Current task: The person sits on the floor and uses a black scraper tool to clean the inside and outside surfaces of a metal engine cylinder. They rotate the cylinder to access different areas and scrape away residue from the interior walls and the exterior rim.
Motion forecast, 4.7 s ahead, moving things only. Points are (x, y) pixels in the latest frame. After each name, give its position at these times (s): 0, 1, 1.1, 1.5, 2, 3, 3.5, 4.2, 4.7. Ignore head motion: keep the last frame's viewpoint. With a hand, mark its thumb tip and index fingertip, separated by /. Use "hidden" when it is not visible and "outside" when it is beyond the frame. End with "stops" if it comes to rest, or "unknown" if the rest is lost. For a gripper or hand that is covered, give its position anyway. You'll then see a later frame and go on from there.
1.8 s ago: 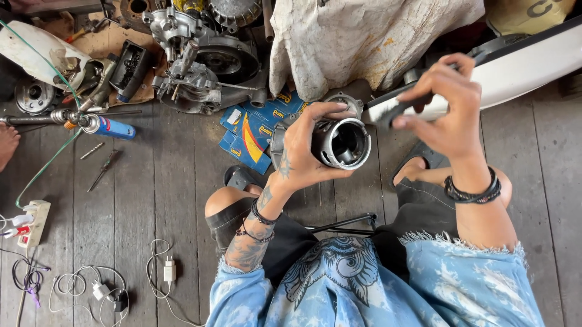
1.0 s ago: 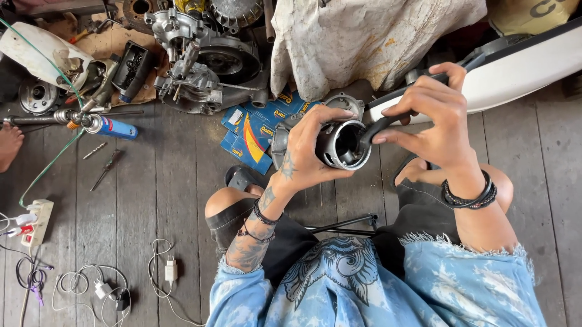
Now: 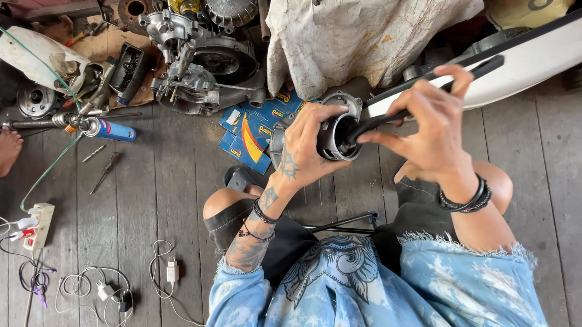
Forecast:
silver metal piston: (339, 137) (317, 124) (317, 127) (336, 121) (323, 116) (343, 125) (341, 112) (342, 116) (337, 113)
black long-handled wire brush: (421, 102) (451, 157) (464, 161) (415, 192) (408, 185) (413, 180) (416, 172) (399, 168) (417, 167)
left hand: (355, 145)/(342, 113) (331, 120)/(317, 107) (331, 122)/(311, 114) (341, 149)/(347, 120) (327, 120)/(327, 117) (356, 124)/(362, 107) (353, 109)/(360, 96) (352, 112)/(362, 102) (345, 109)/(353, 96)
right hand: (359, 143)/(393, 115) (431, 168)/(410, 134) (450, 173)/(414, 146) (377, 187)/(368, 163) (372, 167)/(364, 161) (372, 163)/(370, 152) (372, 153)/(367, 146) (362, 143)/(368, 146) (367, 149)/(360, 142)

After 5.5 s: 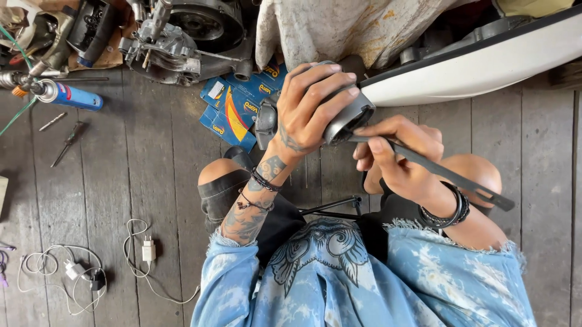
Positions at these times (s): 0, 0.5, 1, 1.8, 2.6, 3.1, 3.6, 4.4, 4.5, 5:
silver metal piston: (336, 104) (334, 103) (337, 104) (340, 108) (346, 106) (327, 94) (325, 95) (332, 98) (337, 98) (344, 100)
black long-handled wire brush: (416, 158) (428, 150) (414, 156) (403, 162) (422, 167) (427, 155) (422, 148) (436, 137) (425, 137) (426, 140)
left hand: (353, 103)/(354, 89) (355, 102)/(352, 88) (356, 103)/(361, 92) (352, 112)/(361, 99) (366, 104)/(371, 94) (345, 87)/(350, 76) (347, 94)/(352, 80) (358, 109)/(343, 71) (360, 124)/(347, 71) (367, 117)/(351, 73)
right hand: (374, 137)/(361, 135) (381, 131)/(365, 133) (366, 142)/(359, 135) (362, 146)/(357, 137) (380, 151)/(368, 142) (382, 140)/(372, 135) (384, 139)/(370, 135) (404, 123)/(410, 115) (379, 121)/(386, 116) (382, 118)/(381, 113)

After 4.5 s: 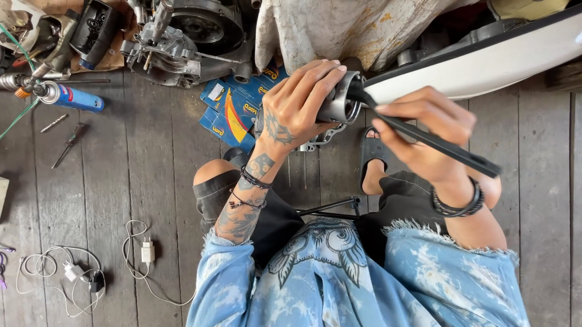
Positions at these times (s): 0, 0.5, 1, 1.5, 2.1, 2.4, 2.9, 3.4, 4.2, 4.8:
silver metal piston: (333, 94) (339, 97) (338, 101) (334, 102) (337, 106) (341, 106) (344, 114) (343, 115) (348, 123) (345, 118)
black long-handled wire brush: (418, 133) (419, 134) (427, 136) (419, 133) (423, 128) (421, 126) (401, 148) (428, 149) (432, 153) (488, 126)
left hand: (355, 120)/(342, 69) (362, 113)/(346, 71) (359, 128)/(348, 73) (360, 119)/(347, 77) (346, 135)/(354, 83) (352, 129)/(354, 85) (363, 141)/(358, 88) (359, 142)/(356, 89) (360, 148)/(365, 103) (360, 145)/(359, 98)
right hand: (374, 117)/(381, 112) (377, 114)/(376, 109) (388, 117)/(386, 118) (374, 114)/(373, 113) (376, 107)/(380, 108) (371, 111)/(377, 107) (365, 131)/(360, 125) (380, 132)/(380, 128) (381, 137)/(380, 135) (449, 109)/(451, 100)

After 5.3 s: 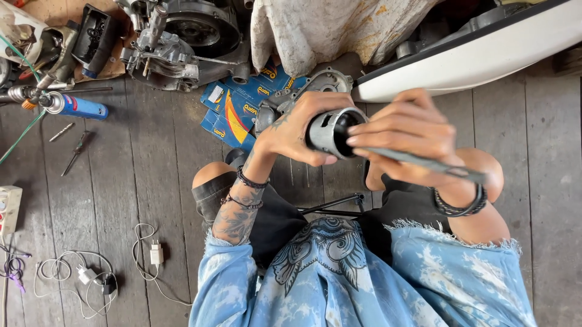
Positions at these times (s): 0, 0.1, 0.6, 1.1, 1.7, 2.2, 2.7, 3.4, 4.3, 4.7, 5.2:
silver metal piston: (337, 132) (335, 126) (338, 127) (332, 128) (325, 147) (329, 149) (315, 143) (326, 140) (329, 116) (324, 104) (313, 98)
black long-handled wire brush: (405, 158) (436, 142) (431, 141) (414, 148) (421, 165) (417, 170) (444, 153) (467, 130) (475, 114) (437, 91) (393, 84)
left hand: (341, 161)/(355, 123) (336, 154)/(351, 119) (343, 155)/(349, 119) (338, 154)/(339, 127) (317, 158)/(351, 137) (324, 149)/(359, 127) (304, 141)/(346, 127) (318, 174)/(350, 124) (334, 146)/(345, 93) (332, 123)/(325, 59) (280, 83)/(305, 90)
right hand: (354, 151)/(350, 146) (378, 132)/(380, 126) (372, 132)/(372, 130) (364, 136)/(358, 135) (368, 154)/(359, 152) (365, 159)/(357, 159) (395, 131)/(391, 139) (439, 133)/(435, 117) (444, 120)/(439, 137) (425, 95)/(421, 72) (384, 92)/(388, 80)

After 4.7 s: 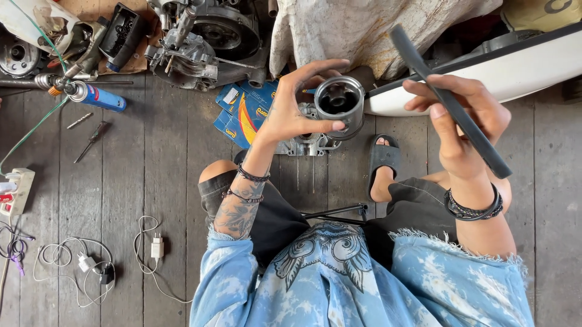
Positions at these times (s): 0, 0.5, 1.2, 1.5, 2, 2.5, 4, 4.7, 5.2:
silver metal piston: (340, 106) (327, 103) (359, 200) (365, 222) (357, 251) (343, 261) (330, 260) (322, 244) (334, 249)
black long-handled wire brush: (448, 100) (406, 92) (422, 207) (431, 229) (420, 257) (407, 279) (390, 276) (375, 250) (374, 238)
left hand: (346, 124)/(344, 64) (298, 86)/(319, 95) (347, 214)/(345, 178) (359, 240)/(349, 196) (371, 285)/(362, 222) (367, 289)/(349, 237) (354, 286)/(339, 235) (345, 267)/(325, 221) (355, 269)/(331, 215)
right hand: (437, 103)/(434, 81) (398, 99)/(402, 88) (385, 228)/(430, 179) (439, 237)/(441, 211) (400, 252)/(404, 241) (381, 274)/(383, 268) (363, 273)/(367, 265) (354, 247)/(361, 243) (384, 240)/(358, 209)

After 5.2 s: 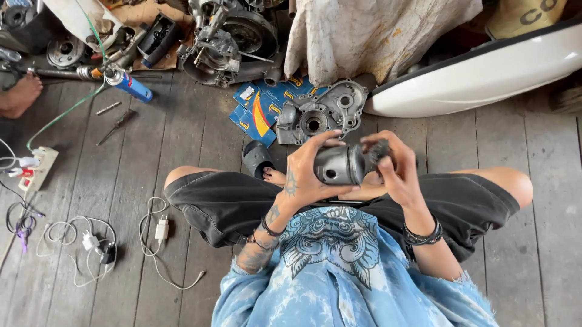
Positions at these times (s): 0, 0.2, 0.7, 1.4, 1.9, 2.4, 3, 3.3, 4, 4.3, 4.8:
silver metal piston: (340, 165) (344, 160) (352, 155) (366, 157) (366, 153) (375, 120) (353, 72) (351, 60) (359, 70) (360, 69) (345, 56)
black long-handled wire brush: (376, 161) (383, 167) (379, 171) (392, 173) (395, 165) (427, 110) (413, 14) (410, 40) (416, 77) (416, 82) (407, 65)
left hand: (358, 187)/(339, 131) (359, 179)/(346, 129) (308, 224)/(323, 206) (311, 237)/(329, 219) (306, 217)/(321, 203) (331, 163)/(342, 156) (366, 99)/(369, 52) (366, 82)/(360, 32) (360, 93)/(371, 42) (370, 87)/(375, 40) (358, 77)/(355, 18)
right hand: (384, 154)/(362, 141) (370, 185)/(354, 128) (374, 151)/(371, 159) (389, 155)/(384, 163) (395, 148)/(384, 156) (397, 111)/(387, 92) (409, 13)/outside (375, 49)/(384, 45) (378, 93)/(387, 84) (380, 89)/(393, 81) (364, 74)/(381, 64)

